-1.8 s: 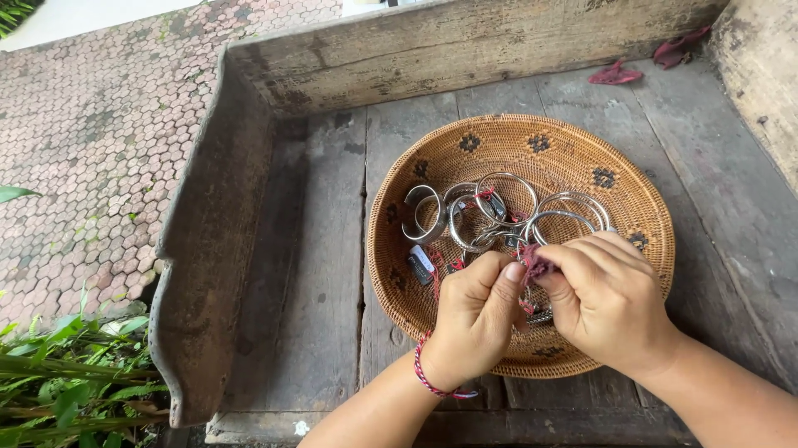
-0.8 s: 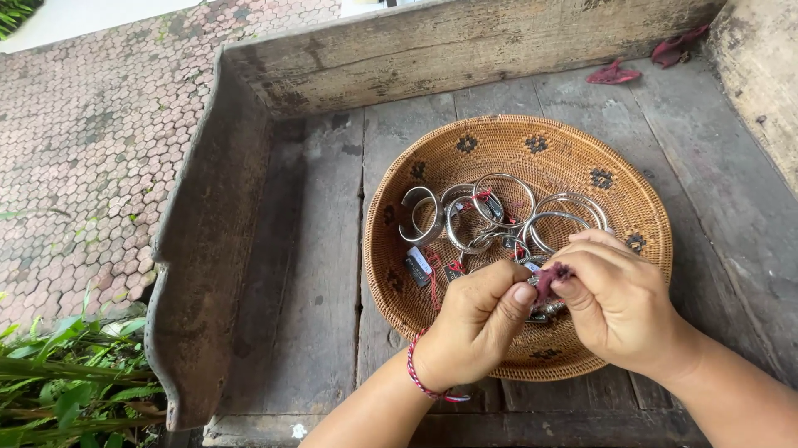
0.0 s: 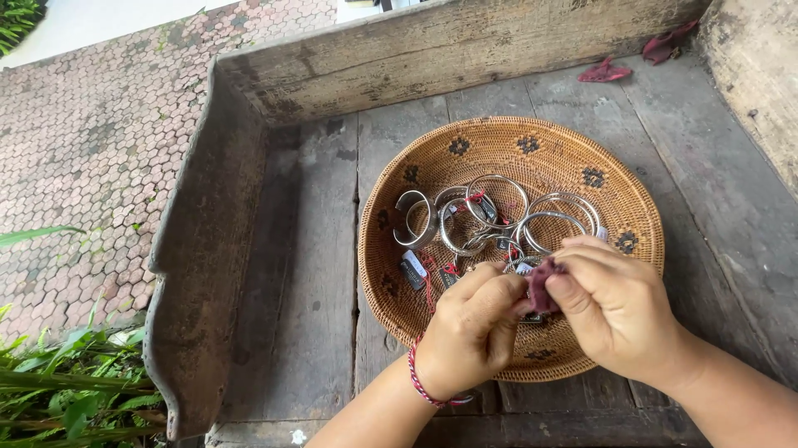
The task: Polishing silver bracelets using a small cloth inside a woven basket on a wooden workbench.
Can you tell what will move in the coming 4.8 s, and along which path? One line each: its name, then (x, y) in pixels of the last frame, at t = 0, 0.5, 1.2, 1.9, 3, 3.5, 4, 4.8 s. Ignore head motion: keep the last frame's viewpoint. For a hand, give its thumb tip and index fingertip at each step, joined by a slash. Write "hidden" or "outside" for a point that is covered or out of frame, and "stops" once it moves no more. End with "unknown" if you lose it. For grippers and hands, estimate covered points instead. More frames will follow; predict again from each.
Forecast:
maroon polishing cloth: (541, 285) (546, 272) (615, 255) (556, 286) (524, 274) (519, 270) (524, 262) (518, 277)
braided silver bracelet: (524, 299) (543, 300) (535, 286) (534, 299) (523, 311) (518, 309) stops
left hand: (524, 301)/(529, 293) (529, 302)/(537, 298) (499, 300)/(508, 284) (532, 308)/(529, 314) (514, 285)/(499, 321) (509, 278)/(488, 318) (505, 275)/(498, 314) (505, 277)/(490, 316)
right hand: (555, 283)/(543, 277) (554, 270)/(564, 292) (640, 230)/(591, 243) (566, 290)/(536, 286) (528, 282)/(534, 281) (520, 278)/(529, 277) (531, 265)/(552, 282) (516, 284)/(518, 261)

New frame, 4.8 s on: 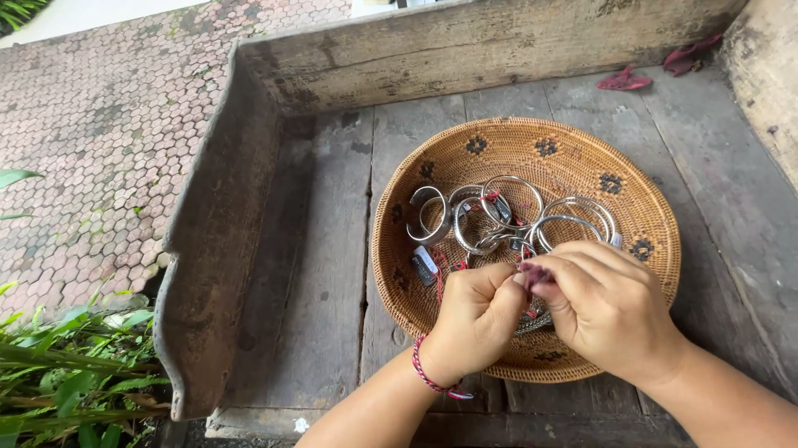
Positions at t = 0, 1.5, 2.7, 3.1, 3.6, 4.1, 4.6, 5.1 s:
maroon polishing cloth: (536, 276) (557, 292) (562, 255) (543, 296) (539, 291) (538, 269) (543, 269) (550, 255)
braided silver bracelet: (531, 309) hidden (557, 302) (558, 313) (551, 311) (534, 292) stops
left hand: (522, 276)/(504, 314) (551, 316)/(525, 327) (546, 314)/(524, 327) (543, 300)/(508, 327) (533, 293)/(503, 326) (517, 279)/(492, 314) (520, 284)/(497, 318) (511, 276)/(483, 309)
right hand: (534, 283)/(536, 260) (570, 281)/(568, 291) (575, 250)/(559, 252) (555, 291)/(543, 276) (552, 292)/(538, 274) (549, 271)/(541, 258) (556, 270)/(550, 261) (558, 261)/(551, 260)

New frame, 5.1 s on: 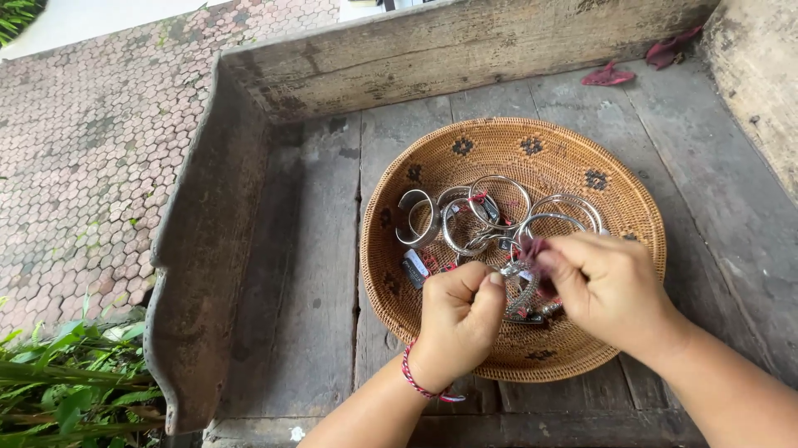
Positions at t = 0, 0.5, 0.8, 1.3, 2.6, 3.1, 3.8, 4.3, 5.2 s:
maroon polishing cloth: (535, 254) (541, 253) (515, 276) (517, 278) (534, 292) (524, 271) (522, 257) (528, 263) (547, 243)
braided silver bracelet: (519, 289) (522, 291) (524, 311) (529, 312) (521, 296) (517, 297) (513, 287) (511, 293) (511, 270)
left hand: (497, 276)/(471, 310) (496, 274)/(472, 311) (510, 282)/(494, 319) (513, 286)/(494, 321) (519, 298)/(492, 326) (500, 281)/(491, 315) (493, 270)/(481, 306) (489, 263)/(501, 294) (503, 277)/(505, 318)
right hand: (542, 260)/(537, 259) (555, 248)/(542, 236) (527, 285)/(522, 266) (531, 288)/(526, 268) (547, 295)/(520, 270) (534, 281)/(528, 253) (531, 268)/(527, 247) (530, 270)/(528, 273) (528, 259)/(529, 237)

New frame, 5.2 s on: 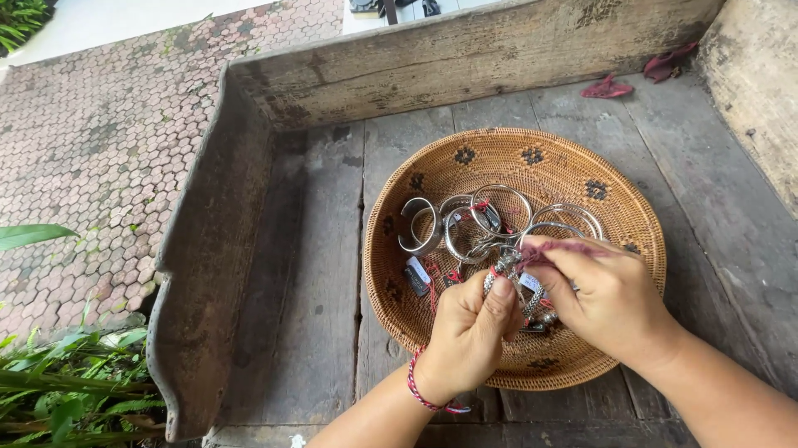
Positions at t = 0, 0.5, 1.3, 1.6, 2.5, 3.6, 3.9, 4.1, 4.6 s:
maroon polishing cloth: (549, 250) (552, 245) (537, 291) (560, 285) (562, 264) (577, 220) (578, 222) (590, 216) (609, 198)
braided silver bracelet: (514, 276) (514, 278) (531, 324) (531, 313) (536, 288) (422, 218) (419, 217) (422, 217) (419, 225)
left hand: (506, 283)/(508, 324) (509, 281)/(503, 321) (516, 281)/(502, 332) (513, 297)/(487, 330) (543, 321)/(513, 323) (424, 260)/(464, 231) (450, 264)/(452, 261) (474, 263)/(468, 256) (537, 251)/(528, 231)
right hand: (530, 266)/(531, 244) (555, 259)/(534, 240) (538, 277)/(535, 266) (550, 284)/(528, 268) (561, 263)/(547, 270) (591, 212)/(584, 194) (589, 212)/(580, 195) (603, 206)/(597, 188) (622, 185)/(616, 167)

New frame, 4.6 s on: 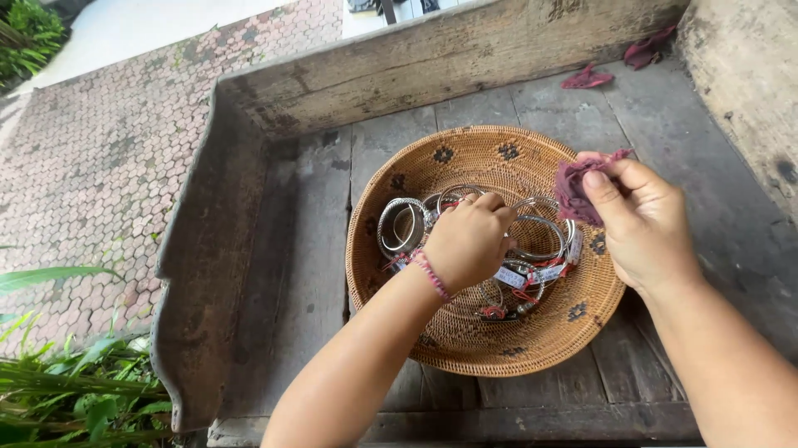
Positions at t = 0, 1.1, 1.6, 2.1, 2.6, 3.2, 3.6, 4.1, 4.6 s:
maroon polishing cloth: (579, 189) (548, 238) (541, 231) (570, 250) (567, 258) (508, 266) (522, 260) (564, 224) (529, 280)
silver bangle with red string tag: hidden (530, 251) (518, 235) (525, 242) (530, 267) (508, 269) (512, 270) (527, 254) (510, 269)
left hand: (517, 243)/(508, 225) (485, 206)/(493, 203) (516, 257)/(493, 272) (466, 228)/(466, 252) (494, 266)/(498, 291) (509, 274)/(498, 290) (510, 276)/(489, 295) (514, 285)/(515, 285) (511, 289)/(489, 304)
right hand: (589, 176)/(585, 159) (539, 247)/(521, 251) (535, 249)/(539, 258) (581, 251)/(556, 233) (567, 252)/(542, 246) (521, 269)/(499, 244) (538, 271)/(515, 242) (574, 214)/(558, 205) (539, 285)/(530, 265)

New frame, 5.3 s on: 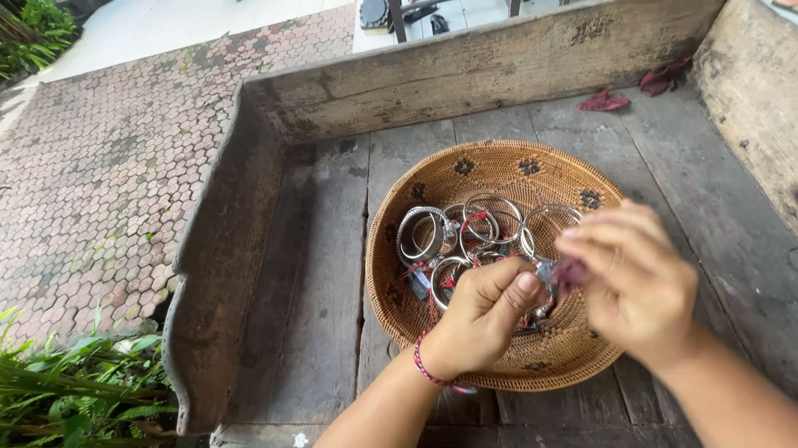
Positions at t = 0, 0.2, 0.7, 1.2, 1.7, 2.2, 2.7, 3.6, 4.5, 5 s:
maroon polishing cloth: (569, 274) (564, 280) (580, 253) (558, 275) (573, 267) (551, 284) (593, 226) (553, 269) (546, 275) (578, 212)
silver bangle with red string tag: (544, 279) (545, 276) (549, 264) (545, 277) (547, 280) (551, 273) (554, 266) (534, 274) (548, 264) (555, 259)
left hand: (534, 280)/(539, 306) (537, 282)/(537, 311) (535, 285)/(526, 310) (545, 292)/(521, 309) (544, 295)/(557, 299) (542, 293)/(528, 307) (541, 292)/(532, 300) (533, 283)/(530, 302) (538, 285)/(520, 309) (536, 281)/(545, 285)
right hand: (587, 256)/(564, 244) (567, 260)/(554, 248) (600, 241)/(568, 232) (568, 274)/(550, 267) (579, 259)/(566, 254) (555, 275)/(551, 267) (617, 232)/(584, 214) (567, 266)/(544, 246) (555, 278)/(544, 256) (594, 239)/(586, 188)

